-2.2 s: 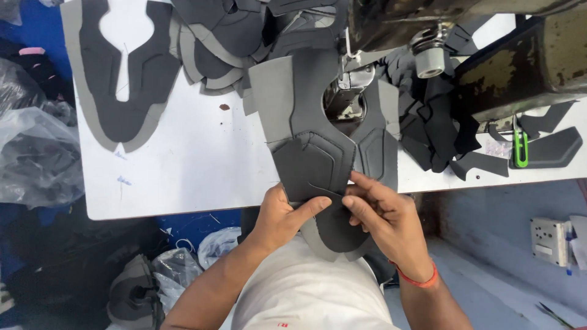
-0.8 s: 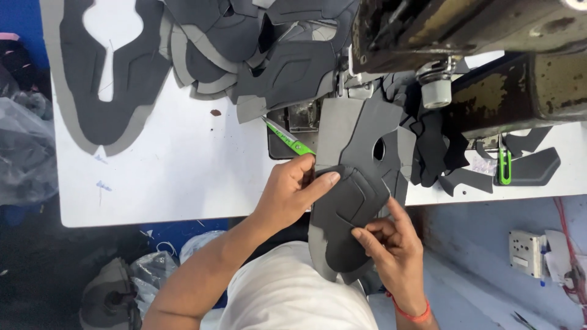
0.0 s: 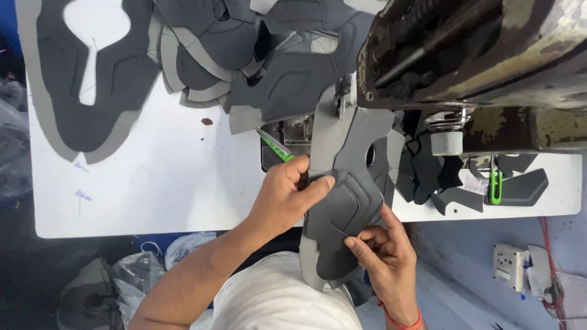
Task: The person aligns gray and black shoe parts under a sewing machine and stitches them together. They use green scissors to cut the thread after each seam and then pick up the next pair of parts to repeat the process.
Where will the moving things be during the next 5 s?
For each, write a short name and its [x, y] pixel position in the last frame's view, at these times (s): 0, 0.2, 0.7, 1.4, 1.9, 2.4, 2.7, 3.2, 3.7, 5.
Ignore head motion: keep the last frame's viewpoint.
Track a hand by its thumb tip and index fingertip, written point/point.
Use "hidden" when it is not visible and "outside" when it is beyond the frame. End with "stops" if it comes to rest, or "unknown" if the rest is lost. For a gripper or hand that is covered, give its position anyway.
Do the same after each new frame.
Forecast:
gray and black shoe upper: [347, 192] [344, 186] [348, 164] [350, 146] [357, 136] [351, 128] [351, 122] [345, 127] [325, 128] [308, 130]
left hand: [330, 181]/[321, 187] [330, 167]/[324, 173] [333, 132]/[331, 142] [333, 145]/[328, 125] [339, 125]/[319, 121] [329, 152]/[311, 107] [330, 139]/[313, 92] [329, 104]/[325, 58] [337, 95]/[346, 77] [326, 121]/[342, 70]
right hand: [353, 242]/[379, 202] [353, 232]/[379, 191] [358, 208]/[386, 161] [360, 192]/[390, 143] [370, 170]/[395, 119] [368, 162]/[394, 119] [369, 147]/[396, 103] [359, 139]/[373, 113] [348, 135]/[368, 104] [360, 119]/[357, 116]

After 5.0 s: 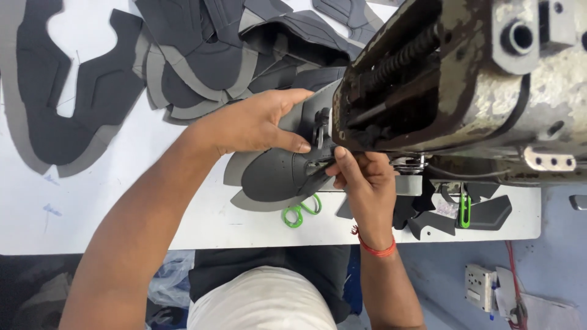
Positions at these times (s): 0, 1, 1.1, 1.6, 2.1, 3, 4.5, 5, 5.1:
gray and black shoe upper: [292, 160] [310, 156] [306, 153] [318, 161] [315, 140] [299, 119] [270, 162] stops
gray and black shoe upper: [295, 46] [295, 46] [295, 46] [295, 46] [295, 46] [295, 46] [168, 157] [199, 232] [201, 226]
green scissors: [298, 211] [298, 211] [298, 211] [298, 211] [298, 211] [298, 211] [190, 255] [229, 227] [234, 224]
left hand: [309, 156]/[326, 107] [315, 136]/[322, 92] [314, 125]/[319, 95] [311, 144]/[307, 111] [311, 145]/[299, 116] [313, 151]/[283, 122] [140, 219]/[122, 183] [165, 237]/[169, 209] [160, 231]/[163, 199]
right hand: [341, 152]/[338, 148] [337, 193]/[334, 176] [337, 192]/[337, 174] [373, 175]/[378, 164] [381, 160]/[388, 152] [369, 149]/[381, 133] [202, 324]/[197, 264] [218, 255]/[247, 235] [222, 256]/[247, 240]

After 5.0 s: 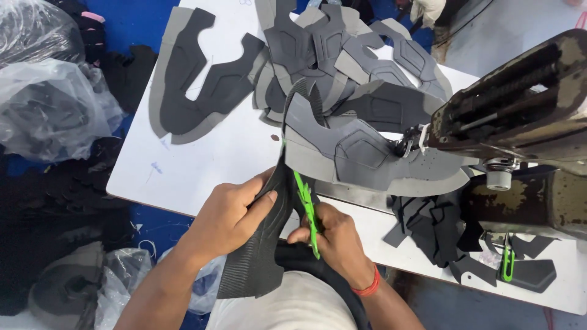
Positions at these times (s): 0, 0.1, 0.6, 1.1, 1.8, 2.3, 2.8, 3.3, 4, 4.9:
gray and black shoe upper: [365, 154] [365, 154] [365, 154] [371, 149] [367, 134] [368, 118] [359, 125] [366, 122] stops
gray and black shoe upper: [190, 104] [190, 104] [190, 104] [190, 104] [190, 104] [190, 104] [190, 104] [190, 104] [190, 104] [169, 121]
gray and black shoe upper: [268, 215] [268, 212] [312, 53] stops
green scissors: [308, 209] [313, 207] [337, 208] [350, 206] stops
small black fabric strip: hidden hidden hidden hidden hidden hidden hidden hidden [387, 200] [342, 190]
left hand: [272, 197]/[276, 178] [270, 190]/[274, 168] [310, 136]/[288, 138] [389, 183]/[386, 186] [381, 165]/[379, 160] [388, 146]/[388, 142] [383, 140]/[377, 152] [311, 195]/[307, 198] [385, 210]/[387, 208] [159, 122]/[111, 101]
right hand: [290, 234]/[314, 224] [293, 236]/[313, 229] [341, 231]/[354, 220] [414, 196]/[426, 178] [416, 195]/[410, 182] [434, 184]/[425, 162] [452, 231]/[460, 223] [444, 207]/[460, 204] [379, 227]/[388, 222] [340, 210]/[339, 203]

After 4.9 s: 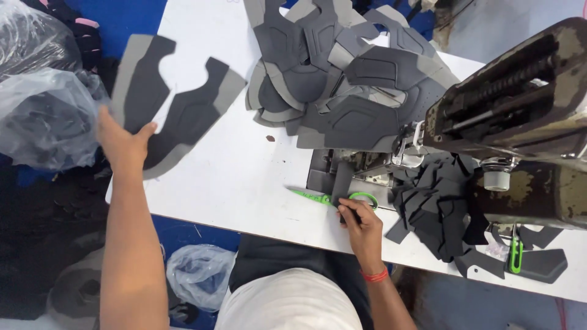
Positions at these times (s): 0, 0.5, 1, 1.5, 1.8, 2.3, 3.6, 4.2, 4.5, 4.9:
gray and black shoe upper: [163, 124] [166, 164] [368, 245] [363, 223] [369, 211] [365, 214] [348, 228] [346, 232] [350, 234] [355, 235]
small black fabric strip: [342, 188] [291, 225] [366, 235] [449, 245] [351, 226] [335, 222] [322, 236] [318, 245] [315, 229] [320, 227]
left hand: [154, 125]/[104, 107] [141, 195]/[142, 176] [327, 261]/[332, 240] [336, 232]/[342, 218] [329, 232]/[329, 230] [320, 226]/[330, 224] [331, 245]/[330, 224] [341, 272]/[340, 262] [337, 259]/[338, 250] [346, 253]/[343, 245]
right hand: [341, 208]/[340, 200] [303, 253]/[299, 239] [389, 277]/[391, 279] [435, 272]/[458, 260] [354, 259]/[367, 240] [333, 253]/[345, 234] [356, 270]/[364, 241] [353, 279]/[367, 253] [394, 268]/[416, 258] [394, 274]/[402, 252]

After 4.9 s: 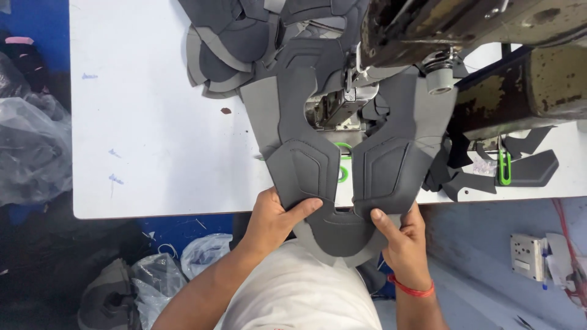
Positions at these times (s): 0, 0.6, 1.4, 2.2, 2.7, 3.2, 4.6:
right hand: [376, 211]/[381, 188] [375, 210]/[381, 190] [381, 209]/[389, 185] [381, 209]/[391, 186] [381, 208]/[391, 185] [381, 209]/[390, 185] [389, 205]/[393, 183]

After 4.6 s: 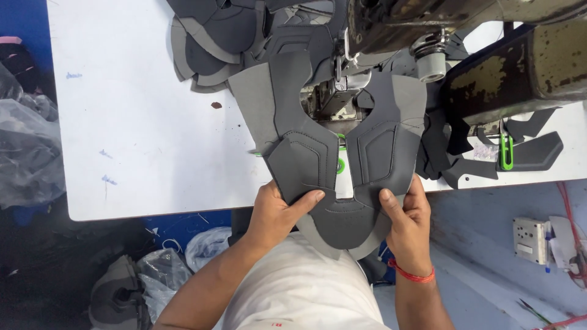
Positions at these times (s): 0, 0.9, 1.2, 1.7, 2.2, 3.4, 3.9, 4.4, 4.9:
gray and black shoe upper: [327, 171] [330, 170] [345, 170] [357, 168] [356, 172] [352, 143] [354, 116] [357, 95] [358, 92]
small black fabric strip: [284, 174] [306, 187] [320, 189] [335, 193] [333, 194] [329, 169] [333, 140] [331, 116] [334, 115]
left hand: [320, 194]/[318, 190] [330, 207]/[329, 198] [342, 212]/[340, 195] [351, 181]/[342, 162] [334, 165]/[314, 180] [329, 125]/[303, 138] [331, 89]/[313, 107] [328, 65]/[323, 75] [331, 99]/[320, 79]
right hand: [383, 192]/[388, 169] [347, 206]/[345, 192] [357, 214]/[360, 202] [366, 216]/[371, 204] [366, 218]/[371, 204] [360, 196]/[367, 180] [366, 166]/[378, 137] [368, 138]/[391, 93] [364, 136]/[390, 92]

